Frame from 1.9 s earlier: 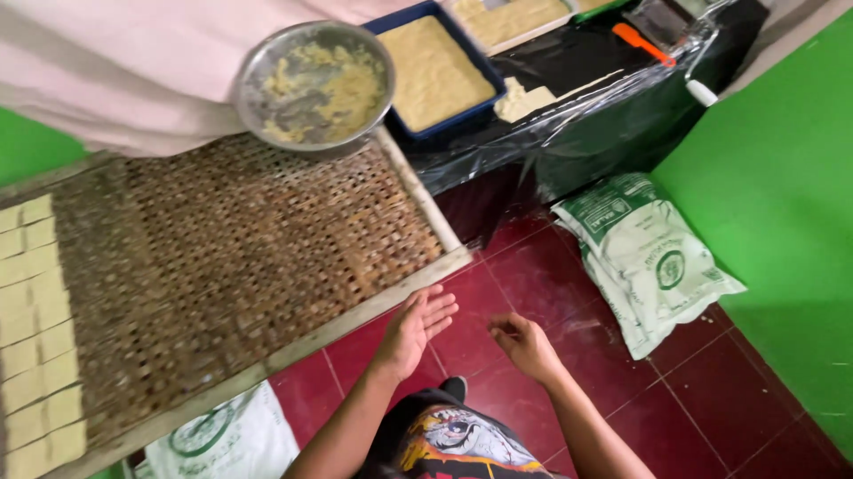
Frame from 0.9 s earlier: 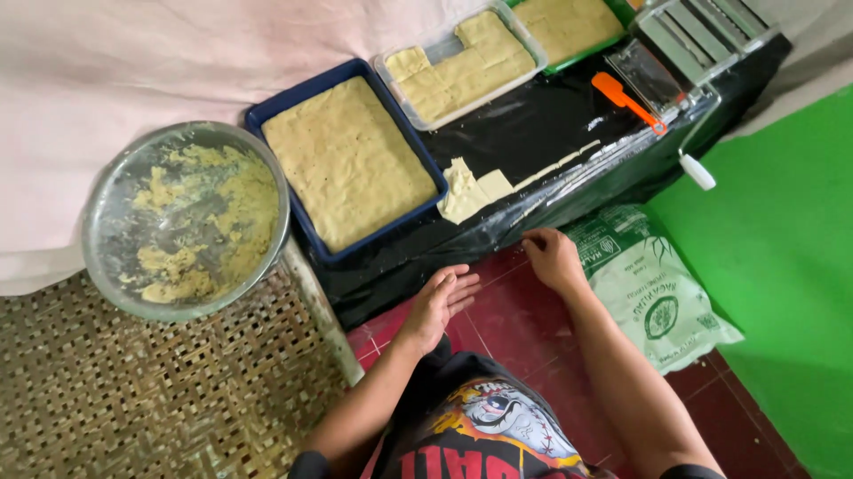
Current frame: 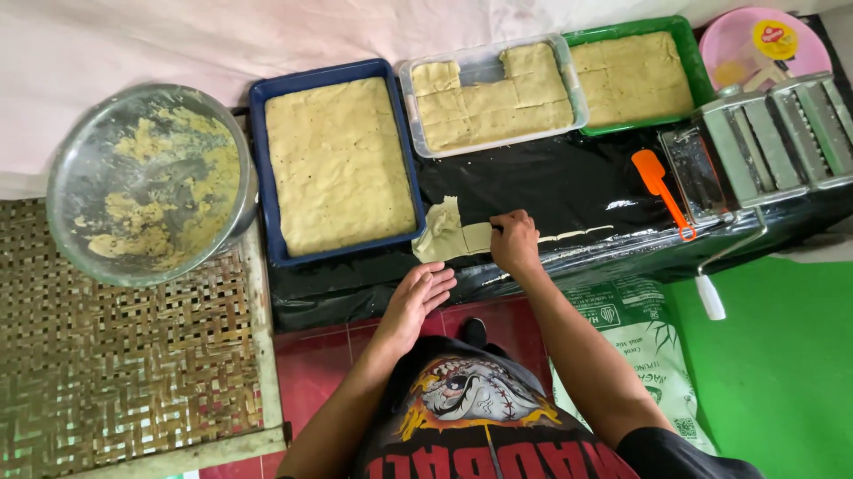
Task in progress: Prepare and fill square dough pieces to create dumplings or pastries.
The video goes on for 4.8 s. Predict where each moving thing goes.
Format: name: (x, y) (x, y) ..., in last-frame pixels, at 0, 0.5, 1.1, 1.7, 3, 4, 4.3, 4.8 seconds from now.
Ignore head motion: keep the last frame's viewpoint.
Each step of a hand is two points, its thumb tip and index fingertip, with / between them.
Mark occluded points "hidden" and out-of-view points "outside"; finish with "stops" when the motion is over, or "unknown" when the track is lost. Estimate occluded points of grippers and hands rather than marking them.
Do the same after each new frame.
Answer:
small square dough piece: (478, 237) (479, 240) (479, 240) (434, 283) outside outside outside outside
left hand: (426, 273)/(442, 266) (421, 273)/(437, 265) (418, 276)/(432, 269) (384, 339)/(399, 323) outside outside outside outside
right hand: (496, 232)/(493, 221) (490, 230)/(500, 219) (489, 232)/(493, 226) (442, 271)/(434, 259) outside outside outside outside

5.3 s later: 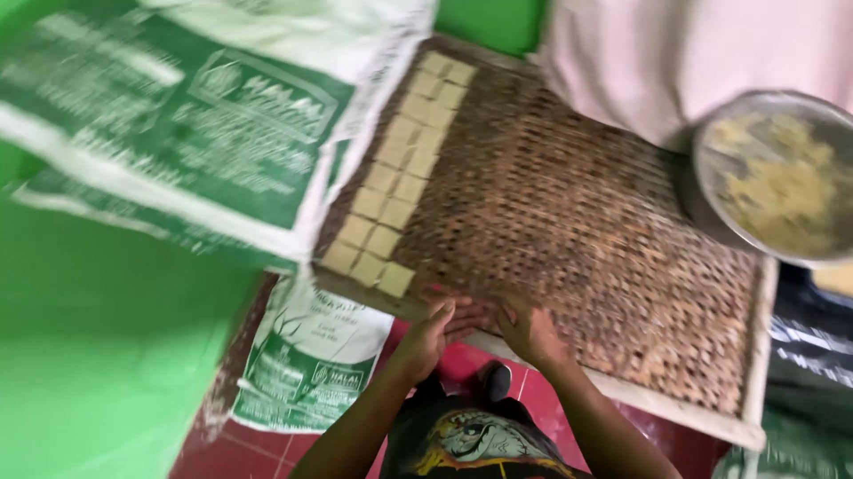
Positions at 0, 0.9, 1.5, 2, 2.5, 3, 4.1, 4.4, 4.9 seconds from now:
left hand: (447, 303)/(468, 300) (851, 407)/(842, 412) outside outside outside outside outside stops
right hand: (498, 310)/(490, 293) outside outside outside outside outside outside outside outside

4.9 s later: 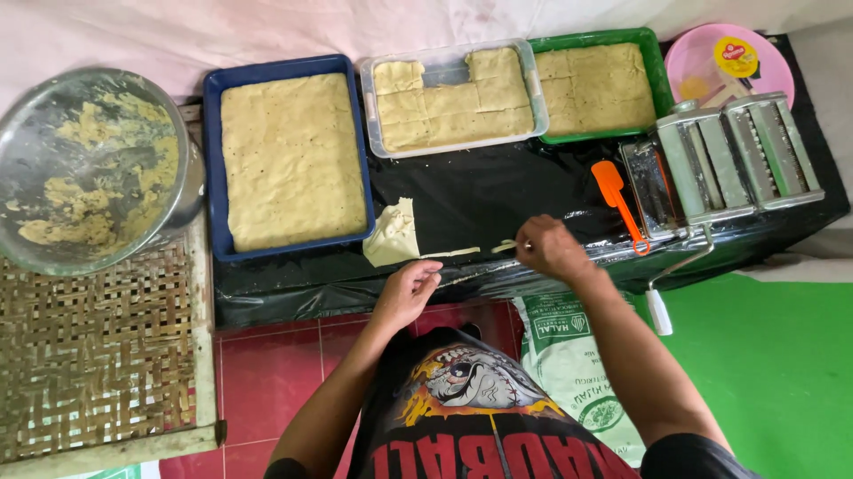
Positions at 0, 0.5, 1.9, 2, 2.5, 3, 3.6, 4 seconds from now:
thin dough strip: (504, 246) (543, 238) (503, 253) (481, 253) (459, 259) (458, 262) (413, 257) hidden
left hand: (438, 277)/(440, 265) (442, 276)/(443, 265) (431, 277)/(432, 266) (428, 278)/(428, 266) (411, 284)/(412, 272) (411, 283)/(411, 273) (405, 280)/(400, 266) (408, 257)/(404, 255)
right hand: (524, 243)/(525, 243) (556, 241)/(557, 234) (515, 250)/(518, 249) (497, 251)/(501, 248) (474, 260)/(474, 255) (474, 263)/(475, 256) (413, 255)/(415, 248) (415, 243)/(419, 238)

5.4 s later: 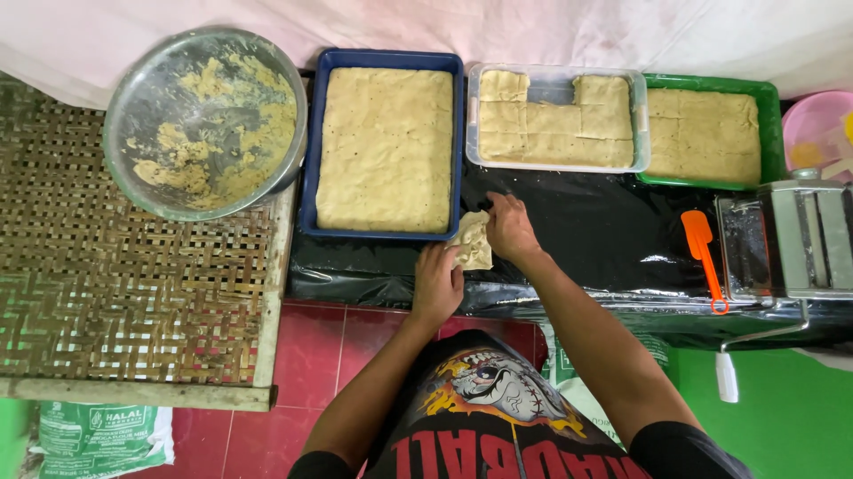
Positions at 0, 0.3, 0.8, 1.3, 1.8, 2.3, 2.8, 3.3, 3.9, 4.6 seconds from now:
lump of scrap dough: (471, 241) (471, 241) (467, 246) (454, 254) (461, 263) (474, 254) (497, 249) (483, 245) (487, 243) (511, 232)
left hand: (459, 268)/(457, 246) (462, 272)/(465, 253) (450, 265)/(453, 250) (435, 262)/(435, 242) (445, 265)/(442, 249) (469, 268)/(471, 249) (470, 260)/(457, 228) (472, 252)/(474, 230) (485, 241)/(482, 235) (498, 225)/(509, 216)
right hand: (493, 217)/(487, 196) (490, 219)/(479, 217) (481, 228)/(471, 217) (481, 270)/(465, 256) (471, 274)/(467, 257) (475, 261)/(477, 243) (497, 247)/(494, 231) (487, 254)/(487, 227) (490, 235)/(491, 232) (522, 219)/(520, 219)

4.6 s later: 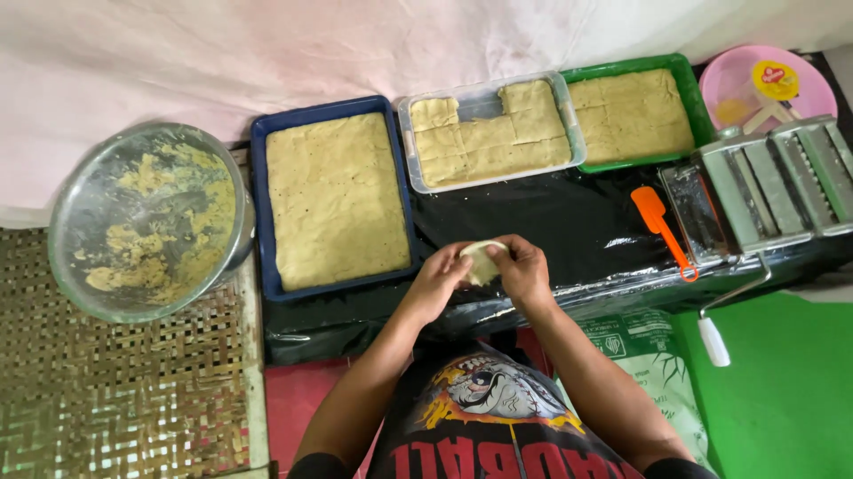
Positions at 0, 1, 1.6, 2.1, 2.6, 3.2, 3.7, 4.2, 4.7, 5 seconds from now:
lump of scrap dough: (482, 261) (529, 262) (485, 280) (469, 282) (475, 288) (473, 282) (471, 285) (474, 281) (473, 291) (472, 283)
left hand: (468, 257)/(477, 246) (509, 265)/(511, 260) (481, 275)/(471, 267) (460, 275)/(457, 269) (474, 278)/(472, 261) (466, 275)/(457, 254) (464, 272)/(465, 266) (464, 278)/(461, 254) (466, 280)/(466, 270) (462, 269)/(468, 259)
right hand: (490, 247)/(488, 247) (528, 259)/(526, 255) (488, 267)/(485, 264) (487, 269)/(479, 253) (486, 275)/(482, 269) (486, 264)/(481, 266) (485, 272)/(479, 255) (483, 262)/(482, 266) (478, 276)/(478, 277) (480, 268)/(480, 269)

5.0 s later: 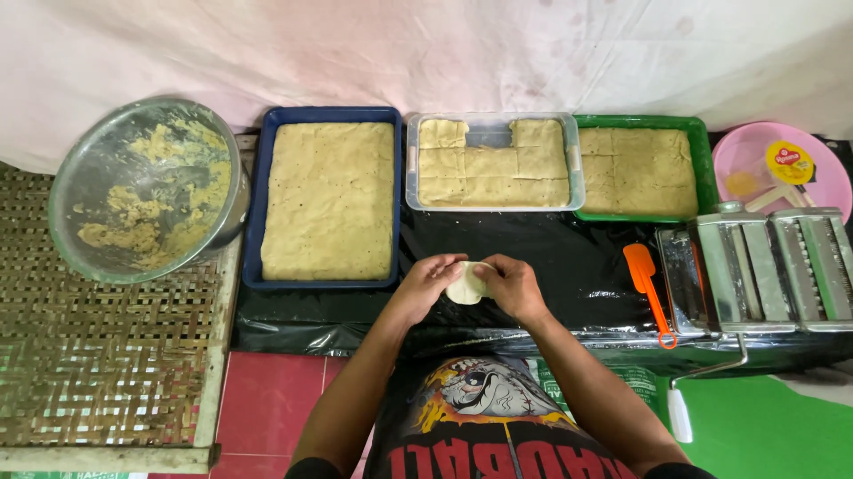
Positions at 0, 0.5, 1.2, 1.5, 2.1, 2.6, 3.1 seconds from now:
lump of scrap dough: (467, 282) (471, 271) (468, 276) (463, 261) (464, 279) stops
left hand: (459, 267)/(467, 259) (464, 263)/(463, 239) (465, 276)/(464, 253) (455, 260)/(455, 253) (462, 271)/(459, 269) stops
right hand: (477, 269)/(477, 270) (474, 269)/(477, 263) (477, 275)/(479, 247) (482, 265)/(476, 256) (474, 274)/(478, 256) (477, 272)/(478, 270) (473, 281)/(473, 281)

